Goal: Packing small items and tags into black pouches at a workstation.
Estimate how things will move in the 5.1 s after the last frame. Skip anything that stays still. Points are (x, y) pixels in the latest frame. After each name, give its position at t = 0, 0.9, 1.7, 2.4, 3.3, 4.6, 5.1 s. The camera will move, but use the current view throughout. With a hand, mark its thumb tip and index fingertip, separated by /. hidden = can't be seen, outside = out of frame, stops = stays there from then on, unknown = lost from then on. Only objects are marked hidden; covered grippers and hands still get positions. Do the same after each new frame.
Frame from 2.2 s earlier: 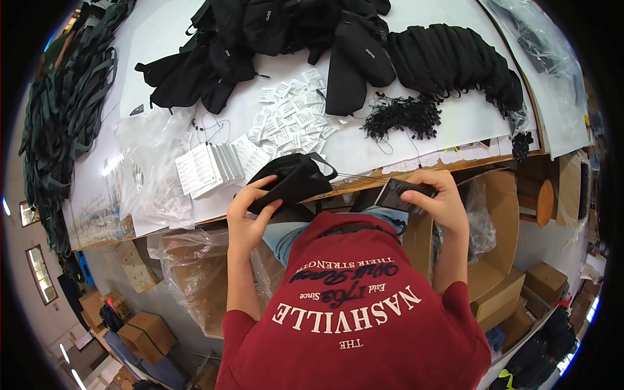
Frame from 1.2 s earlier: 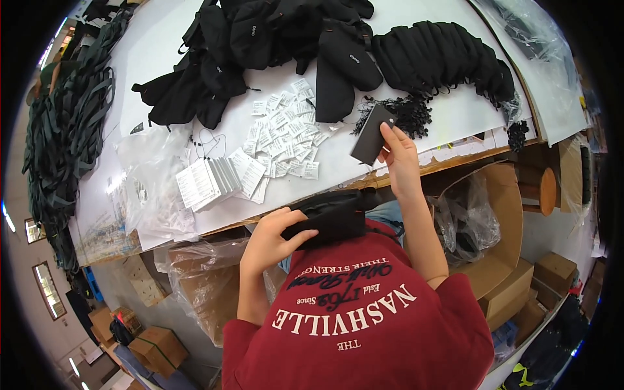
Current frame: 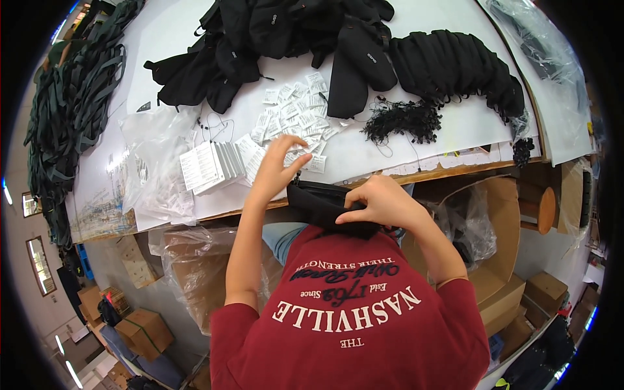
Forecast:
black zip pouch: (330, 207) (325, 175) (290, 151) (324, 179) (288, 142) (327, 167) (421, 43)
left hand: (309, 163)/(305, 152) (302, 162)/(304, 161) (287, 158)/(286, 139) (324, 176)/(324, 157) (261, 142)/(271, 132) (274, 182)/(267, 156) (269, 184)/(271, 170)
right hand: (341, 223)/(353, 210) (342, 192)/(354, 185) (350, 154)/(349, 157) (340, 124)/(340, 119) (331, 184)/(328, 146) (375, 167)/(365, 147) (421, 67)/(425, 48)

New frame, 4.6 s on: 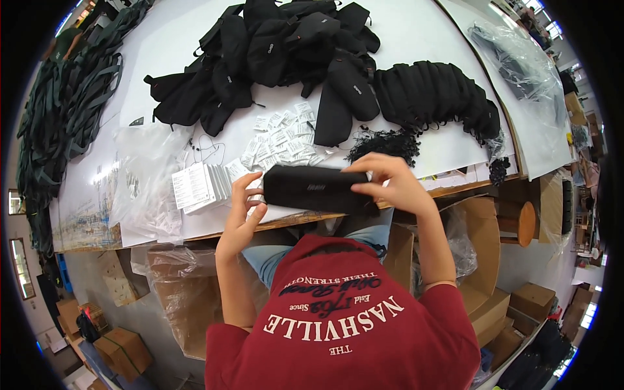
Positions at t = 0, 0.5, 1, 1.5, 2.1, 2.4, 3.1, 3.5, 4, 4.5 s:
black zip pouch: (317, 190) (404, 75) (395, 73) (386, 84) (394, 86) stops
black and white hang tag: (191, 186) (191, 186) (191, 186) (191, 186) (191, 186) (186, 185) (178, 191) (261, 197) (297, 204) (307, 212)
thin black tag string: hidden hidden hidden hidden hidden hidden (378, 180) (381, 172) (348, 188) (324, 199)
left hand: (264, 205)/(258, 179) (258, 207)/(259, 194) (242, 207)/(245, 197) (217, 205)/(222, 199) (192, 187)/(168, 186) (189, 186)/(166, 185) (171, 197)/(160, 191) (276, 203)/(256, 182) (306, 205)/(302, 192) (316, 209)/(312, 199)
right hand: (359, 191)/(350, 172) (402, 97)/(407, 79) (406, 97)/(412, 82) (399, 105)/(402, 84) (393, 115)/(401, 99) (380, 159)/(383, 157) (382, 186)/(388, 181) (380, 169)/(384, 168) (355, 184)/(356, 181) (330, 204)/(332, 203)

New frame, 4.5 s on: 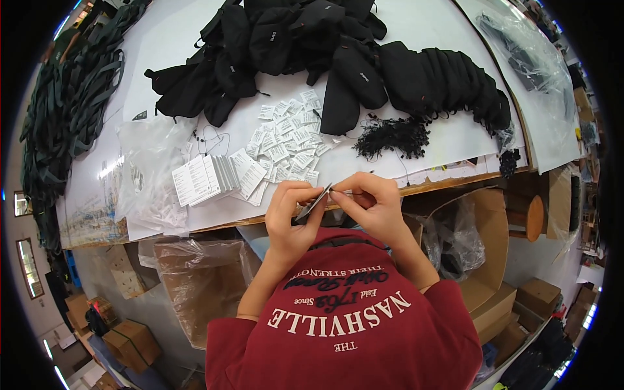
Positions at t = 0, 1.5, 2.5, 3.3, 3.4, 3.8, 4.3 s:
black zip pouch: (338, 106) (338, 106) (299, 123) (306, 171) (307, 171) (303, 170) (302, 172)
black and white hang tag: (312, 204) (344, 192) (358, 192) (358, 197) (357, 200) (346, 208) (328, 221)
thin black tag string: (331, 190) (347, 169) (361, 182) (362, 193) (359, 197) (327, 209) (329, 206)
left hand: (322, 200)/(318, 190) (337, 158)/(336, 155) (261, 104)/(259, 89) (329, 212)/(340, 201) (329, 213)/(338, 203) (321, 217)/(319, 210) (301, 208)/(305, 204)
right hand: (336, 195)/(338, 194) (357, 180)/(354, 188) (363, 192)/(361, 195) (366, 199)/(367, 199) (362, 201)/(364, 201) (331, 216)/(331, 209) (347, 201)/(347, 197)

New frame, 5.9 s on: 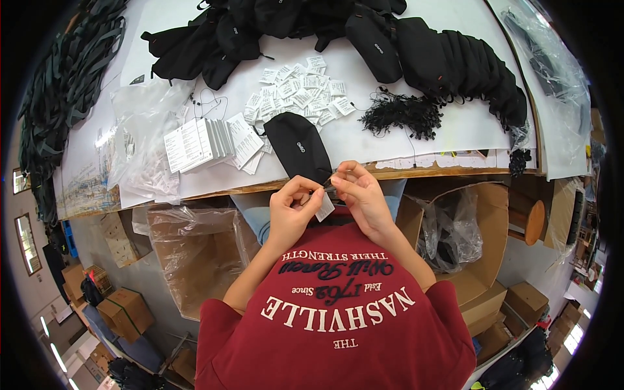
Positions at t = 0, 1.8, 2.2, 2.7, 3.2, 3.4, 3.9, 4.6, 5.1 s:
black zip pouch: (297, 148) (308, 141) (332, 142) (327, 149) (317, 171) (317, 173) (305, 186) (310, 193) (329, 179)
left hand: (320, 192)/(318, 192) (345, 222)/(344, 215) (306, 187)/(297, 163) (323, 351)/(344, 376) (316, 200)/(326, 182) (306, 199)/(314, 186) (300, 207)/(307, 197) (302, 210)/(309, 199) (277, 141)/(271, 133)
right hand: (334, 181)/(339, 170) (314, 174)/(303, 152) (349, 152)/(351, 146) (349, 159)/(349, 152) (343, 180)/(340, 169) (342, 184)/(339, 173) (330, 196)/(326, 186) (333, 188)/(331, 181) (355, 184)/(352, 176)

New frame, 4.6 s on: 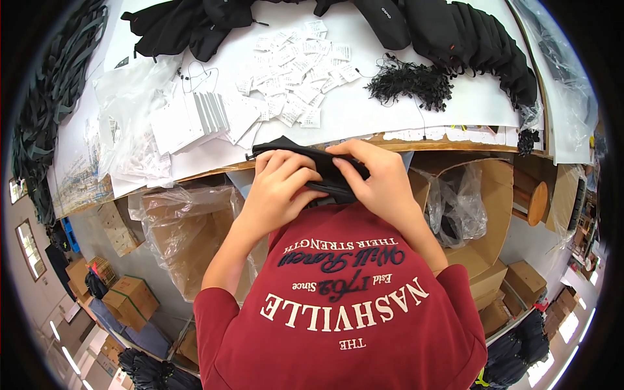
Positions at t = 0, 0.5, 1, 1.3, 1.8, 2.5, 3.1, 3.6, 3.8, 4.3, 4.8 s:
black zip pouch: (314, 168) (334, 152) (330, 139) (325, 154) (310, 152) (269, 139) (313, 144) (325, 156) (321, 153) (325, 145) (334, 144)
black and white hang tag: hidden hidden hidden hidden (347, 181) (367, 144) (407, 93) (382, 110) (374, 112) (331, 139) hidden
small white sachet: hidden hidden (344, 155) (338, 164) (319, 154) hidden hidden hidden hidden hidden hidden
left hand: (305, 186)/(313, 174) (274, 111)/(266, 103) (326, 163)/(327, 147) (322, 180)/(328, 156) (298, 170)/(300, 157) (272, 156)/(265, 151) (312, 160)/(310, 150) (320, 173)/(321, 162) (318, 170)/(317, 161) (326, 162)/(326, 155) (324, 167)/(330, 160)
right hand: (339, 162)/(337, 154) (363, 157)/(360, 148) (357, 146)/(353, 137) (353, 150)/(348, 138) (355, 191)/(347, 134) (366, 149)/(358, 133) (420, 99)/(411, 106) (387, 106)/(371, 110) (384, 111)/(382, 120) (341, 153)/(350, 147) (351, 151)/(353, 149)

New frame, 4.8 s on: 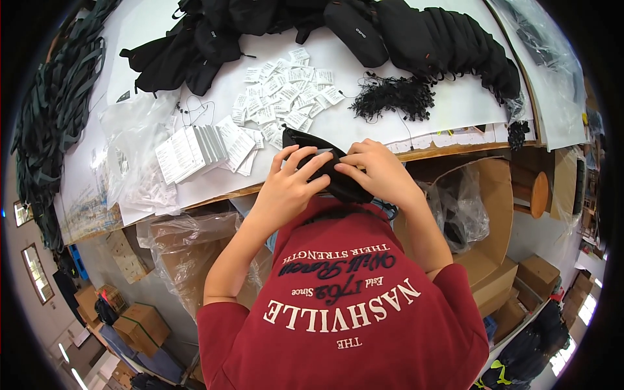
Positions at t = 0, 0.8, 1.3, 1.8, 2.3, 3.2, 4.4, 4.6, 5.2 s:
black zip pouch: (325, 165) (330, 170) (320, 154) (284, 139) (273, 140) (313, 161) (276, 141) (267, 141) (256, 137)
left hand: (318, 187)/(322, 180) (317, 183)/(327, 180) (314, 162)/(291, 134) (278, 146)/(274, 129) (257, 149)/(253, 128) (304, 168)/(306, 142) (256, 129)/(279, 127) (250, 125)/(266, 133) (235, 124)/(257, 124)
right hand: (342, 170)/(343, 168) (343, 171)/(342, 165) (341, 172)/(335, 160) (340, 172)/(345, 166) (352, 169)/(354, 180) (346, 131)/(331, 118) (310, 195)/(311, 186) (307, 205)/(308, 198) (312, 207)/(320, 200)

